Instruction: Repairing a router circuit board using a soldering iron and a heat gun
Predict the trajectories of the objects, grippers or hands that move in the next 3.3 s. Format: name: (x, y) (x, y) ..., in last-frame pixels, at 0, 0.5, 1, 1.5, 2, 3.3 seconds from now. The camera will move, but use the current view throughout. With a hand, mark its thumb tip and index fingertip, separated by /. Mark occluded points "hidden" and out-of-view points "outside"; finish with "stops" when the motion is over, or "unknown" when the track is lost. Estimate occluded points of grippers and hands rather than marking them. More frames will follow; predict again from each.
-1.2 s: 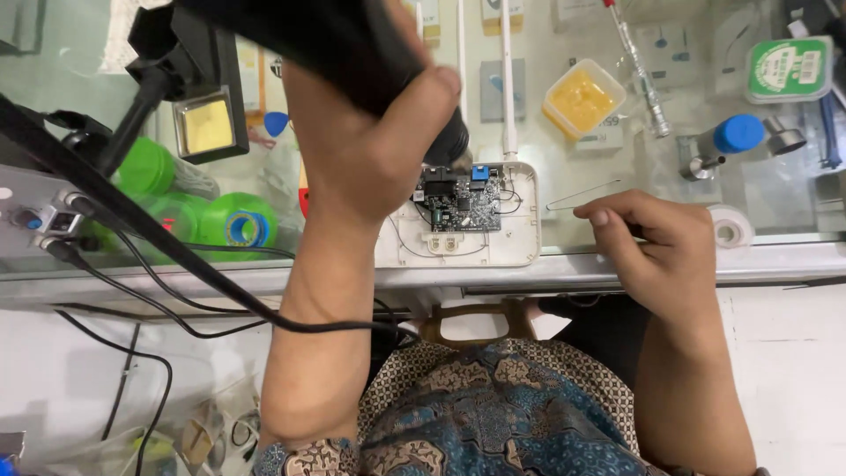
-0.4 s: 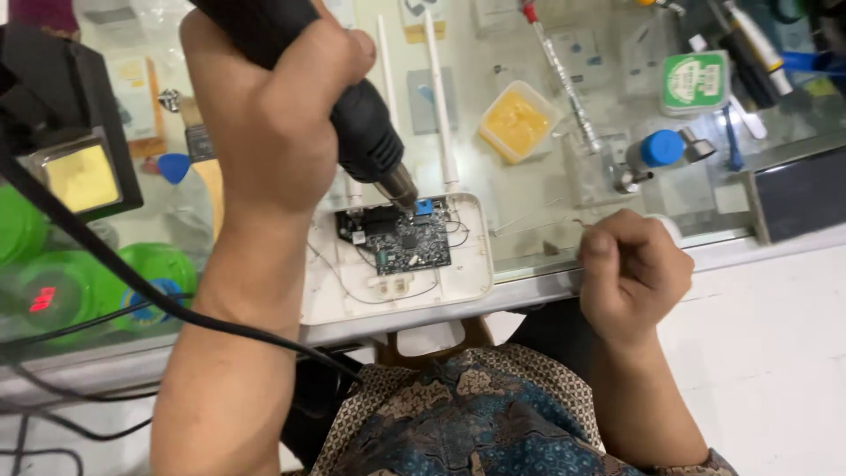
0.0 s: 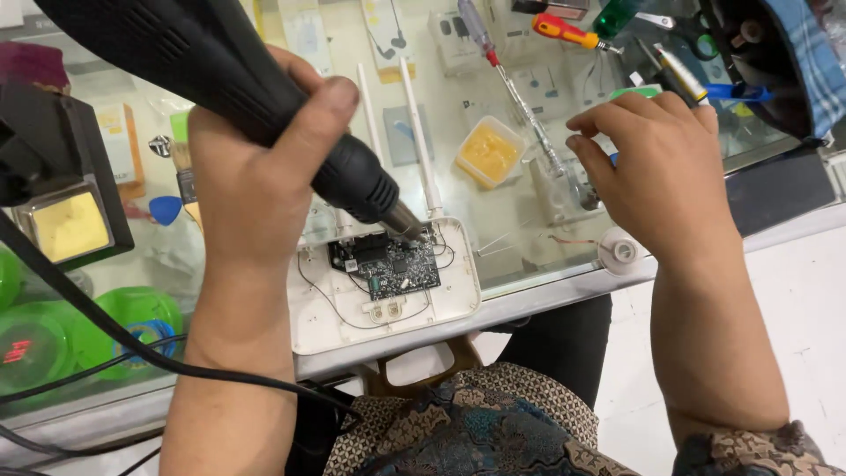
black heat gun: (258, 99) (198, 104) (242, 107) (246, 119) (278, 156) (281, 152)
long screwdriver with clear and red handle: (510, 87) (510, 87) (529, 62) (546, 90) stops
left hand: (336, 87)/(323, 97) (276, 92)/(277, 123) (308, 90)/(303, 115) (314, 97)/(306, 110) (292, 111)/(292, 122) (324, 105)/(298, 142)
right hand: (583, 137)/(581, 131) (483, 29)/(507, 19) outside/(538, 8) (572, 25)/(551, 22) (761, 144)/(749, 132) (646, 191)/(617, 200)

